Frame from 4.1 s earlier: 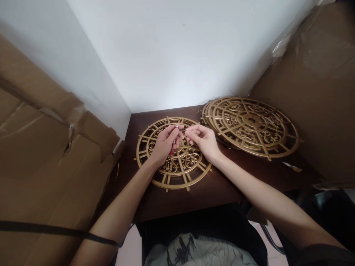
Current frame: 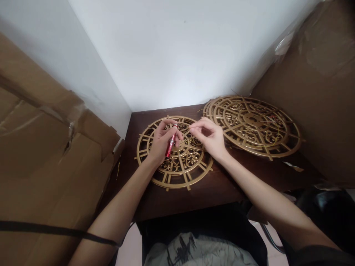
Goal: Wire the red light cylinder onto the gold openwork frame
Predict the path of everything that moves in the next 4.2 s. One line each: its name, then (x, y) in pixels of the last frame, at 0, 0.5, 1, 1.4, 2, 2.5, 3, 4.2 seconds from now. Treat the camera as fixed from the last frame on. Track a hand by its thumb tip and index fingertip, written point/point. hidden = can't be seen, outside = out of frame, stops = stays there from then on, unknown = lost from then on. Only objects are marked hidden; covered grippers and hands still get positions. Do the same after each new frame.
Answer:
left hand: (178, 128)/(178, 125) (172, 124)/(171, 123) (170, 123)/(168, 124) (172, 124)/(167, 125) (172, 124)/(168, 125) (170, 123)/(166, 124) stops
right hand: (191, 131)/(189, 129) (183, 143)/(181, 141) (176, 154)/(177, 154) (175, 156)/(176, 156) (176, 156)/(176, 157) (175, 155)/(174, 156) (176, 154)/(177, 156) (176, 154)/(178, 156)

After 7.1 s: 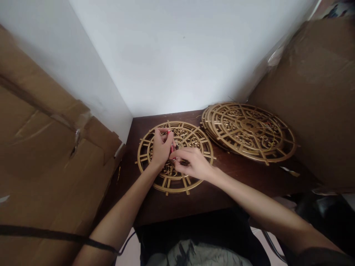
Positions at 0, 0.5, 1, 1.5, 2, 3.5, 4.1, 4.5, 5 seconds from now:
red cylindrical battery: (171, 146) (172, 146) (172, 146) (172, 146) (172, 147) (165, 145) (160, 141) (156, 138) (161, 136)
left hand: (174, 133)/(169, 132) (174, 132)/(169, 132) (175, 133)/(170, 131) (174, 132)/(170, 132) (172, 131)/(169, 130) (167, 129)/(164, 129) (158, 126)/(156, 125) (165, 131)/(158, 126) (169, 138)/(167, 135)
right hand: (177, 162)/(170, 161) (178, 161)/(171, 161) (177, 161)/(171, 161) (177, 161)/(171, 161) (185, 145)/(181, 137) (182, 150)/(174, 152) (179, 153)/(170, 152) (183, 146)/(177, 144) (183, 146)/(178, 143)

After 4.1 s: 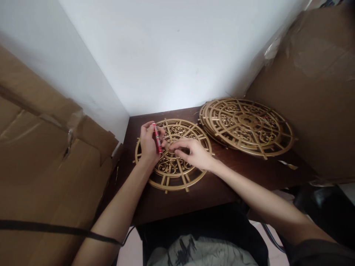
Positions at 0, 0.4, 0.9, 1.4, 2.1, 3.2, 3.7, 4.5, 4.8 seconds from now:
red cylindrical battery: (157, 139) (153, 136) (158, 135) (163, 137) (163, 134) (174, 141) (169, 137) (167, 134) (167, 134)
left hand: (155, 125)/(153, 124) (162, 129)/(155, 124) (167, 137)/(164, 133) (168, 138)/(168, 137) (171, 136)/(166, 132) (180, 143)/(177, 125) (181, 140)/(166, 115) (181, 135)/(179, 132) (179, 133)/(178, 135)
right hand: (177, 151)/(168, 150) (181, 144)/(175, 142) (181, 144)/(176, 141) (180, 144)/(175, 142) (182, 145)/(179, 146) (180, 144)/(182, 148) (180, 141)/(179, 141) stops

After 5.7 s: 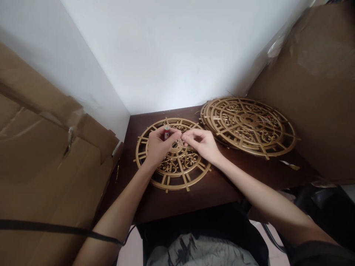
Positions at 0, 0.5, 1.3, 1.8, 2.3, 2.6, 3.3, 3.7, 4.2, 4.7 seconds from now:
red cylindrical battery: (167, 132) (165, 132) (164, 133) (169, 135) (169, 135) (169, 135) (168, 135) (167, 135) (169, 140) (177, 137)
left hand: (180, 133)/(179, 134) (178, 133)/(176, 131) (177, 132)/(175, 129) (181, 136)/(181, 132) (181, 135)/(180, 137) (181, 135)/(180, 136) (180, 134)/(180, 137) (179, 132)/(178, 134) (172, 129)/(180, 128) (185, 135)/(186, 129)
right hand: (182, 139)/(181, 141) (183, 136)/(181, 136) (185, 134)/(184, 135) (182, 137)/(183, 136) (183, 135)/(183, 135) (183, 134)/(183, 135) (182, 135)/(183, 136) (183, 134)/(184, 135) (186, 130)/(187, 133) (187, 131)/(187, 134)

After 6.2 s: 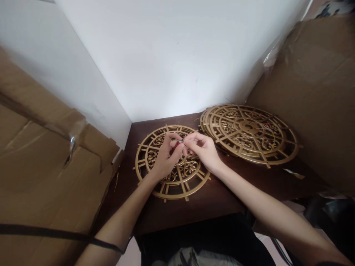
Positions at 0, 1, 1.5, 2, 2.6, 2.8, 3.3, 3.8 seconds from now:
red cylindrical battery: (176, 146) (165, 152) (164, 152) (164, 153) (166, 153) (166, 154) (166, 153) (169, 151)
left hand: (183, 146)/(181, 141) (164, 135)/(162, 138) (161, 137)/(164, 140) (163, 135)/(163, 140) (164, 134)/(165, 140) (164, 134)/(165, 141) (165, 137)/(168, 144) (171, 136)/(170, 141)
right hand: (184, 141)/(185, 143) (173, 165)/(174, 166) (171, 167)/(176, 170) (172, 168)/(177, 170) (173, 168)/(178, 170) (173, 168)/(177, 170) (173, 167)/(173, 168) (175, 169)/(166, 171)

